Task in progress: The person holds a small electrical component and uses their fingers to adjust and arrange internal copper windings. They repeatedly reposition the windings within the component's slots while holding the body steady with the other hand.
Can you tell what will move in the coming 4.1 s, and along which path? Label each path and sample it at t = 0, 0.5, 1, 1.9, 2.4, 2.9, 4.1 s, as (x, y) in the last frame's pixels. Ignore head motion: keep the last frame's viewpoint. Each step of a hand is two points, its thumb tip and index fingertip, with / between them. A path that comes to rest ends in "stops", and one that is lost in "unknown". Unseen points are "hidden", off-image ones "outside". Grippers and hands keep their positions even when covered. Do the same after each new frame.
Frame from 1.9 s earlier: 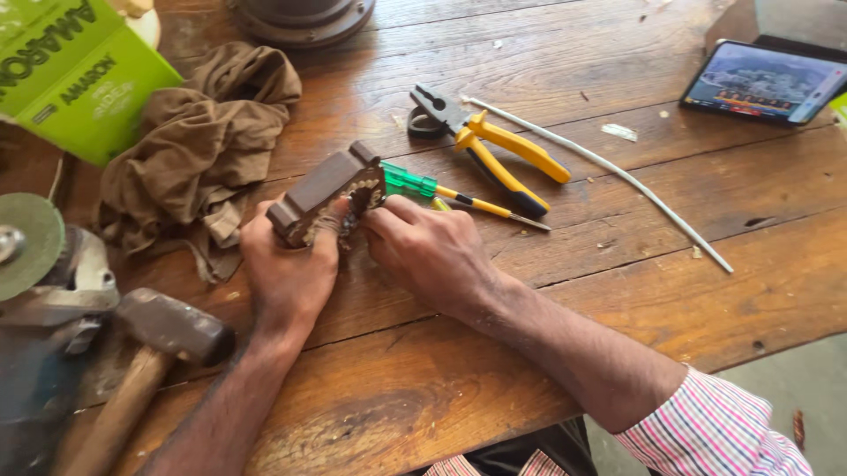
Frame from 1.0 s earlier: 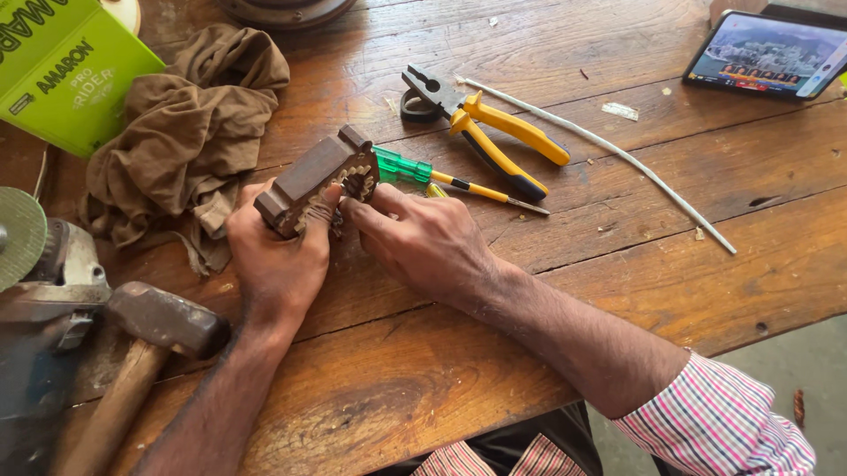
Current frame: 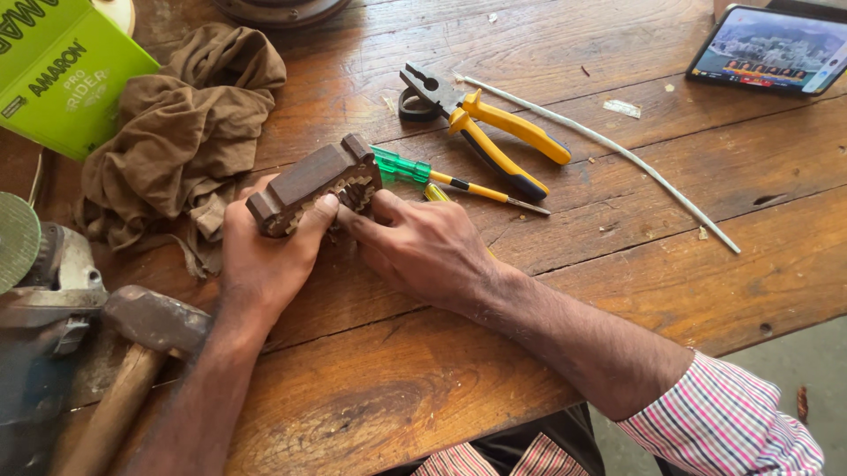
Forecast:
brown motor stator with copper windings: (316, 188) (317, 186) (316, 187) (330, 188) (340, 186) (338, 184) (315, 192)
left hand: (332, 198)/(321, 179) (323, 195)/(305, 195) (321, 196)/(305, 174) (332, 211)/(288, 173) (366, 228)/(336, 177) (365, 218)/(351, 197) (349, 220)/(344, 196)
right hand: (364, 243)/(337, 205) (363, 229)/(372, 217) (363, 228)/(374, 214) (371, 229)/(371, 211) (370, 221)/(356, 200) (380, 223)/(373, 198) (356, 220)/(337, 196)

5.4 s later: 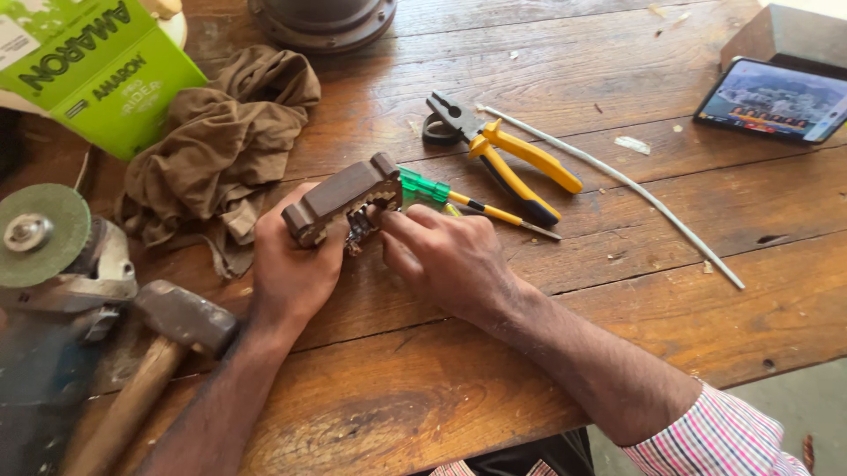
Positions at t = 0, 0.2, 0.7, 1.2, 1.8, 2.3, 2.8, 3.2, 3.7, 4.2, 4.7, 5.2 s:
brown motor stator with copper windings: (344, 201) (346, 200) (345, 202) (344, 204) (346, 203) (350, 206) (357, 207) (367, 216) (390, 216) (407, 203) stops
left hand: (344, 218)/(343, 190) (350, 217)/(349, 192) (350, 229)/(352, 203) (347, 216)/(335, 196) (356, 214)/(356, 197) (356, 227)/(358, 210) (365, 233)/(349, 209) (399, 254)/(358, 206) (422, 280)/(386, 231) (415, 269)/(394, 260) (405, 259)/(384, 238) (399, 261)/(385, 221)
right hand: (388, 243)/(377, 214) (389, 242)/(377, 215) (389, 244)/(380, 218) (389, 243)/(376, 215) (389, 246)/(378, 214) (390, 245)/(375, 210) (389, 244)/(377, 210) (408, 207)/(411, 178) (417, 229)/(398, 155) (415, 192)/(418, 143) stops

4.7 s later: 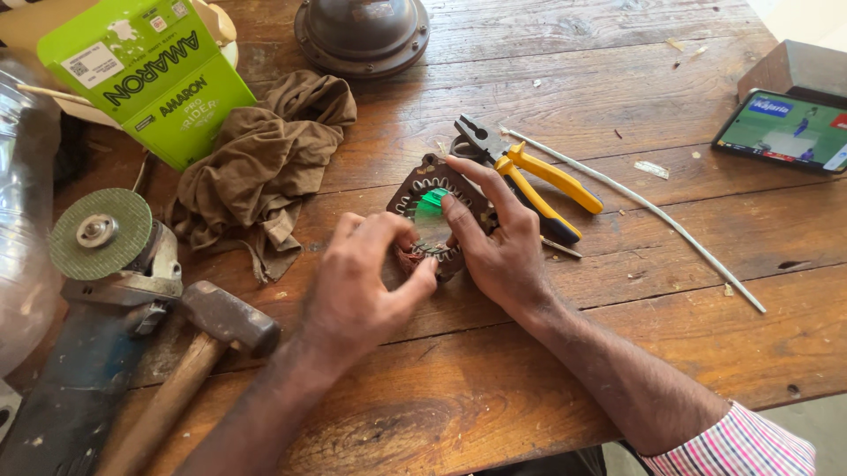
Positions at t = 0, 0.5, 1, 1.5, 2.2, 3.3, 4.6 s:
left hand: (428, 271)/(408, 250) (423, 272)/(409, 234) (434, 273)/(402, 255) (395, 280)/(402, 253) (399, 259)/(394, 235) (396, 267)/(390, 266) (391, 274)/(383, 253)

